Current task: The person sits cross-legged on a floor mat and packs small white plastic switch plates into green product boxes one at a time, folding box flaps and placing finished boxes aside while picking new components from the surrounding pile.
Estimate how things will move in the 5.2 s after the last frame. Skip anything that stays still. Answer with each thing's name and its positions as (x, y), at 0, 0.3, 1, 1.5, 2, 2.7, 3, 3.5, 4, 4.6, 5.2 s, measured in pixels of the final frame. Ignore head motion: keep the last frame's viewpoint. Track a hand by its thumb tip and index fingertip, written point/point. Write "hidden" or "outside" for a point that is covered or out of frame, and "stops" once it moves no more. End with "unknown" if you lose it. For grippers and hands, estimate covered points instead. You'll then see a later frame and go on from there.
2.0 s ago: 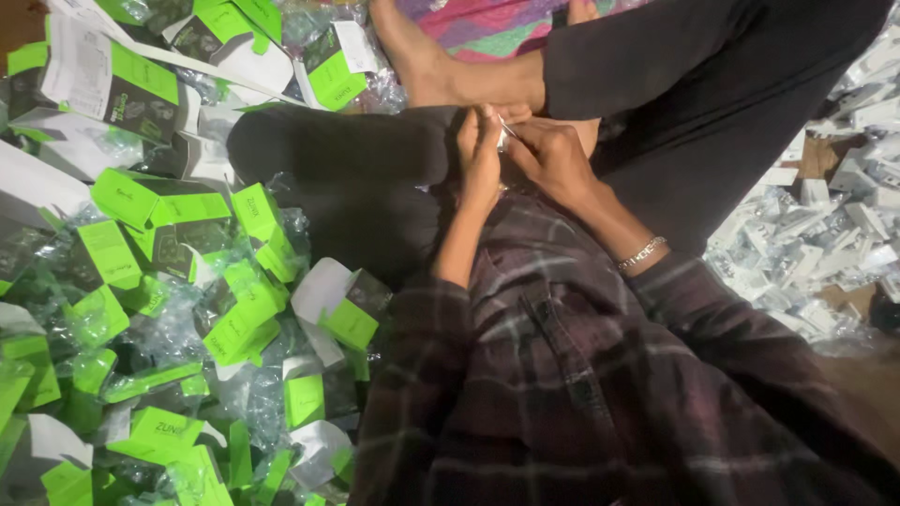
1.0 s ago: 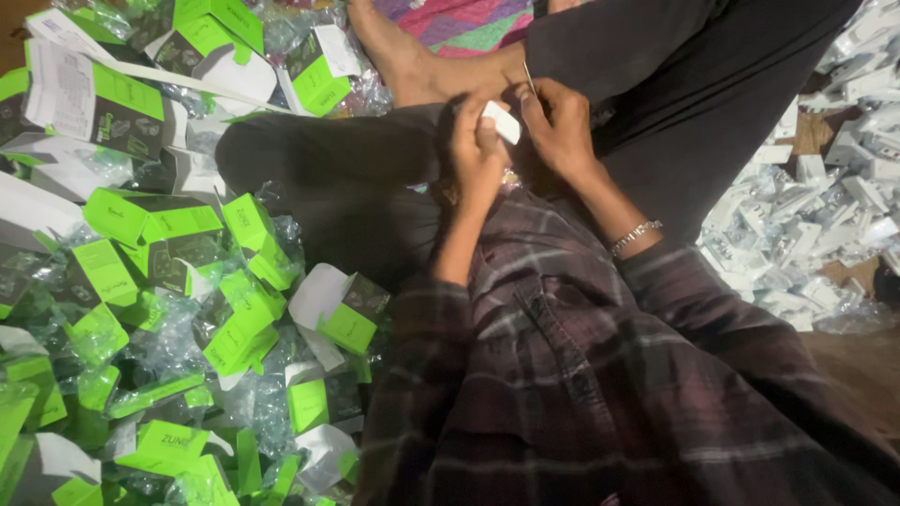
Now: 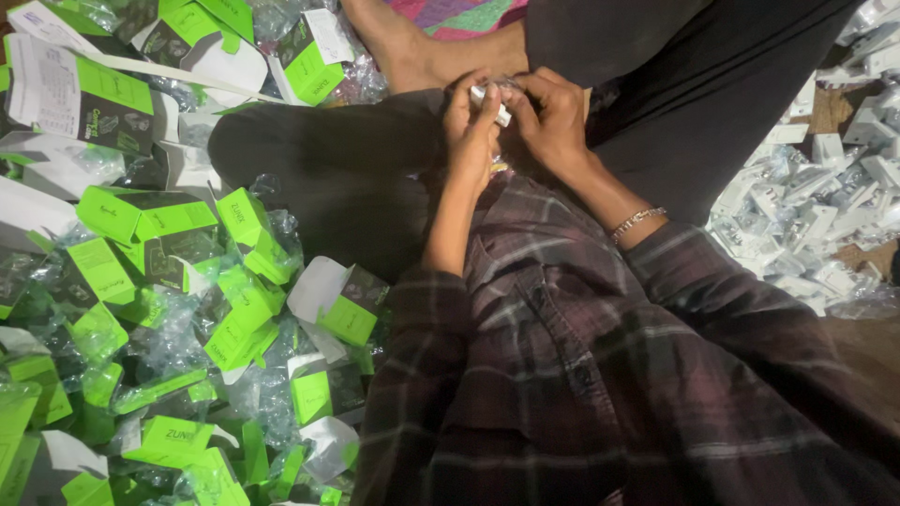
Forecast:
small white switch module: (491, 103) (503, 116) (495, 124) (505, 121) (504, 93) (479, 94) (496, 110) hidden hidden hidden hidden
small white switch module: hidden hidden hidden hidden hidden hidden hidden hidden hidden (706, 38) (477, 79)
thin metal blade tool: (509, 84) (532, 55) (524, 68) (518, 77) hidden hidden hidden hidden hidden hidden hidden
clear plastic wrapper: (503, 93) (519, 81) (496, 104) (506, 90) (517, 77) (473, 67) (463, 68) (292, 129) hidden hidden hidden
left hand: (494, 85)/(490, 64) (512, 107)/(513, 77) (493, 94)/(506, 97) (505, 83)/(515, 107) (510, 74)/(518, 93) (445, 60)/(477, 54) (442, 72)/(484, 61) (333, 109)/(332, 85) (231, 210)/(246, 176) (476, 66)/(497, 65) (467, 68)/(471, 50)
right hand: (507, 91)/(508, 84) (528, 68)/(532, 81) (498, 108)/(494, 77) (513, 99)/(513, 82) (577, 61)/(575, 61) (492, 95)/(503, 83) (500, 126)/(487, 97) outside (747, 115)/(762, 85) (703, 69)/(722, 13) (516, 110)/(499, 84)

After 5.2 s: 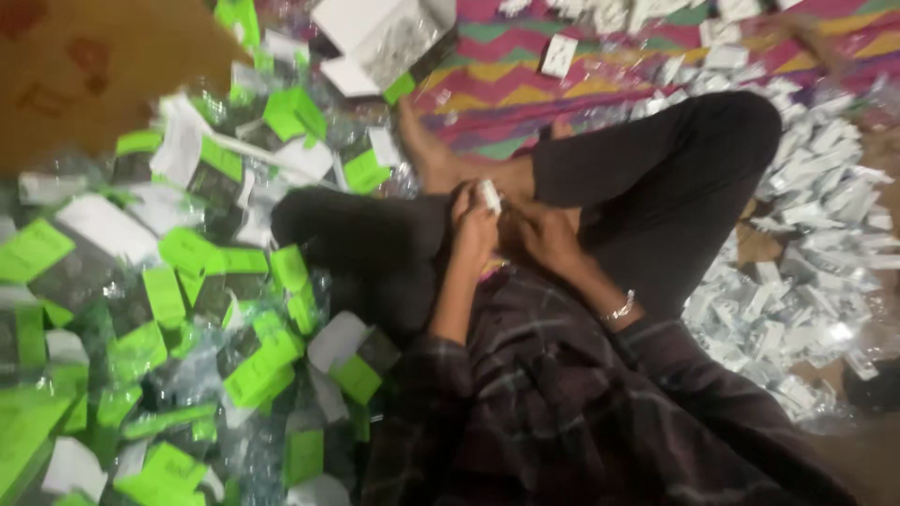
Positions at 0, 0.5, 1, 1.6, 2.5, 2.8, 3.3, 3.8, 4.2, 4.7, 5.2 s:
small white switch module: (488, 195) (498, 196) (496, 198) (499, 201) (512, 223) (516, 222) (505, 215) (531, 229) (531, 227) (506, 217) (509, 215)
thin metal blade tool: hidden hidden (509, 209) (525, 193) (551, 168) (554, 168) (559, 170) (539, 162) (524, 157) (506, 150) hidden
clear plastic wrapper: hidden hidden hidden hidden (530, 197) (534, 197) (528, 216) (517, 210) (509, 206) (499, 201) (494, 201)
left hand: (481, 186)/(485, 174) (507, 199)/(504, 182) (502, 204)/(500, 185) (499, 203)/(499, 190) (516, 223)/(519, 207) (523, 212)/(528, 204) (522, 211)/(523, 212) (548, 224)/(540, 219) (555, 217)/(546, 210) (503, 197)/(504, 188) (489, 186)/(500, 180)
right hand: (519, 222)/(507, 200) (525, 225)/(512, 199) (513, 216)/(511, 203) (514, 208)/(513, 197) (543, 179)/(541, 180) (549, 175)/(545, 176) (537, 177)/(541, 171) (515, 111)/(519, 110) (590, 104)/(627, 69) (498, 169)/(519, 169) (523, 218)/(517, 200)

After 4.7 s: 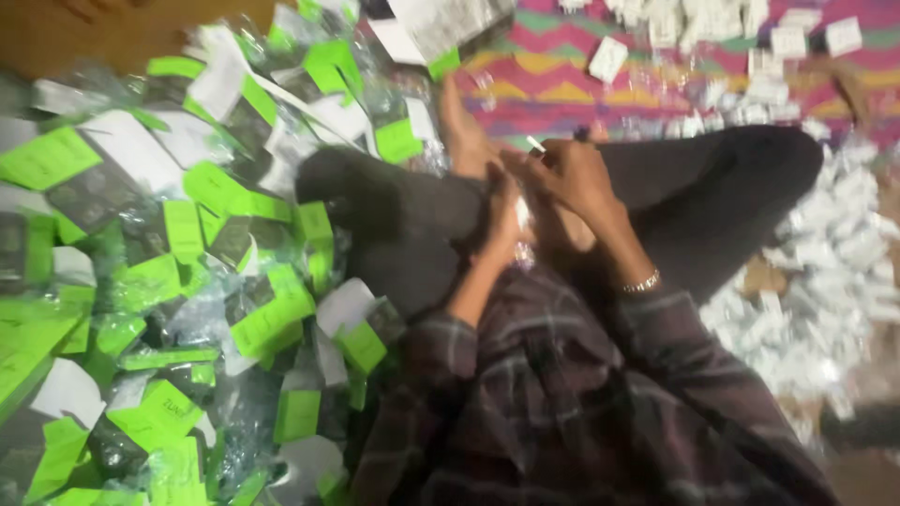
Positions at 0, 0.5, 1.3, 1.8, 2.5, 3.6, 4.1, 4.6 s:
small white switch module: hidden hidden hidden (812, 230) (502, 193) (511, 200) (506, 198) (516, 195)
thin metal blade tool: (536, 143) hidden hidden hidden hidden (528, 199) (525, 205) (531, 183)
left hand: (522, 190)/(524, 182) (511, 178)/(521, 174) (217, 383)/(198, 337) (523, 183)/(524, 170) (497, 184)/(495, 162) (510, 196)/(509, 176) (516, 205)/(513, 189) (513, 201)/(513, 181)
right hand: (525, 161)/(544, 165) (541, 214)/(537, 196) (708, 264)/(725, 245) (789, 231)/(803, 220) (530, 235)/(519, 207) (526, 213)/(529, 198) (519, 209)/(524, 203) (525, 199)/(532, 199)

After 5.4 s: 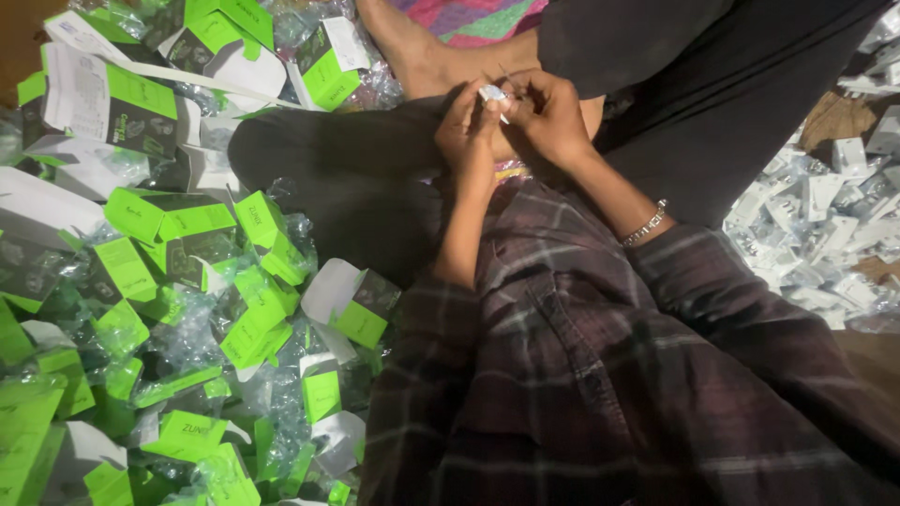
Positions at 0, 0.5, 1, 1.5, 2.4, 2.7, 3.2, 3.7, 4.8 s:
small white switch module: (492, 96) (495, 105) (490, 103) (496, 108) (517, 131) (513, 129) (518, 120) (494, 110) (518, 116)
thin metal blade tool: (496, 82) (517, 75) (521, 67) (521, 74) (522, 85) (526, 86) outside (503, 85) (519, 104)
clear plastic wrapper: hidden hidden (496, 97) (507, 92) (519, 120) (522, 119) (525, 102) (493, 91) (531, 122)
left hand: (494, 103)/(482, 82) (486, 102)/(478, 78) (491, 99)/(476, 75) (499, 98)/(499, 82) (509, 96)/(512, 130) (504, 93)/(508, 129) (506, 86)/(523, 111) (473, 75)/(496, 83) (454, 84)/(484, 61)
right hand: (501, 102)/(504, 93) (508, 84)/(504, 93) (509, 81)/(509, 89) (521, 69)/(523, 65) (523, 97)/(539, 100) (517, 105)/(538, 107) outside (500, 94)/(500, 74) (530, 118)/(515, 105)

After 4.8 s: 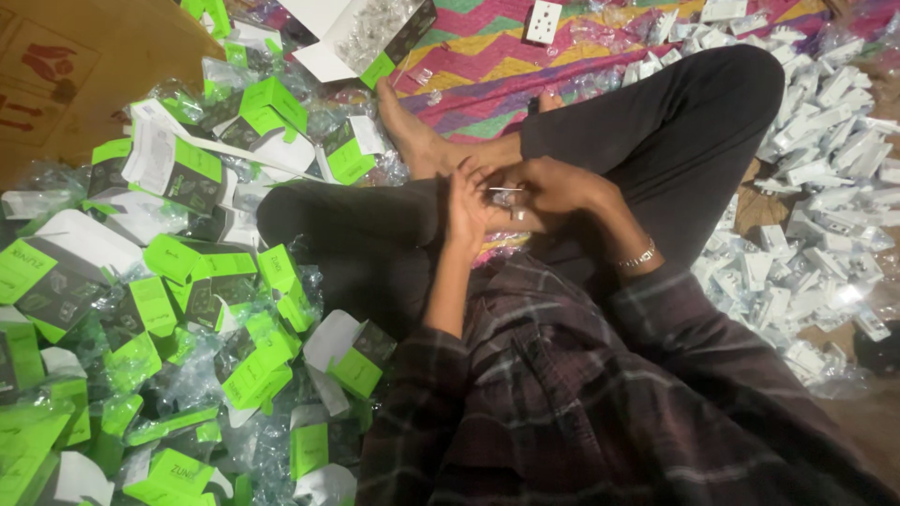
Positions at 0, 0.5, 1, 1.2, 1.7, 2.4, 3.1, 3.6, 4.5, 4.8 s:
small white switch module: hidden hidden hidden hidden hidden hidden hidden (795, 187) (493, 177) (504, 181)
thin metal blade tool: (505, 190) hidden hidden hidden hidden hidden hidden hidden (512, 179) (516, 173)
clear plastic wrapper: (515, 205) (552, 106) (543, 111) (523, 125) hidden hidden hidden hidden hidden hidden
left hand: (450, 172)/(475, 157) (522, 207)/(529, 188) (553, 26)/outside (525, 145)/(517, 119) outside (386, 175)/(404, 178) (491, 173)/(493, 169) (494, 172)/(495, 168) (492, 179)/(493, 161) (510, 190)/(508, 172)
right hand: (514, 201)/(502, 191) (557, 113)/(553, 119) (539, 118)/(536, 121) (528, 134)/(522, 127) (833, 126)/(822, 132) (704, 223)/(717, 202) (694, 219)/(709, 187) (783, 179)/(793, 162) (528, 201)/(515, 177) (531, 195)/(519, 174)

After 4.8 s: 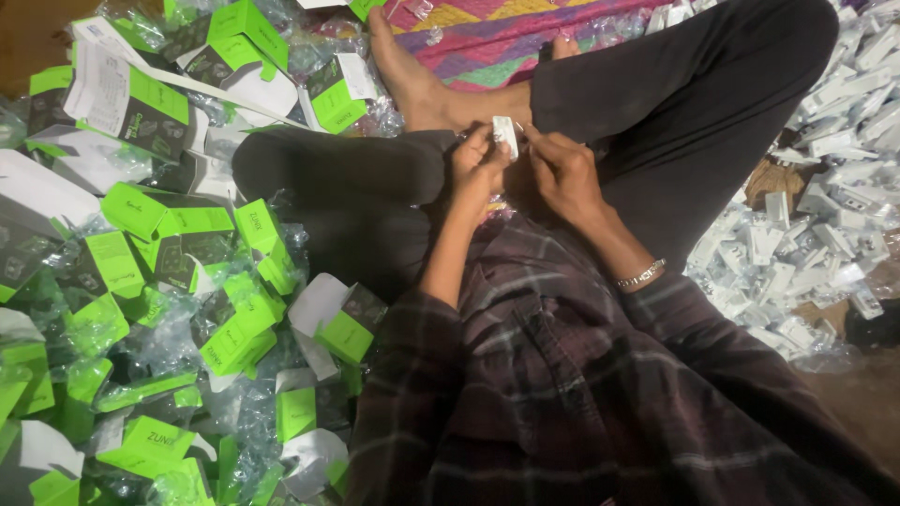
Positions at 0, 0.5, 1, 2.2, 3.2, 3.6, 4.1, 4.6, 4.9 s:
small white switch module: (505, 136) (474, 118) (508, 138) (512, 141) (502, 134) (498, 138) (502, 140) (504, 148) (505, 149)
thin metal blade tool: (520, 128) (523, 140) (525, 151) (528, 149) (520, 138) (514, 145) (523, 143) (524, 154) (527, 155)
left hand: (511, 147)/(510, 126) (481, 132)/(475, 112) (513, 153)/(510, 132) (517, 160)/(509, 137) (508, 152)/(501, 128) (505, 150)/(500, 127) (505, 161)/(498, 130) (510, 167)/(503, 131) (511, 165)/(505, 132)
right hand: (535, 154)/(524, 130) (514, 190)/(499, 171) (519, 158)/(520, 142) (520, 153)/(522, 149) (522, 147)/(520, 131) (519, 155)/(511, 141) (516, 153)/(519, 147) (514, 157)/(520, 157) (515, 157)/(525, 160)

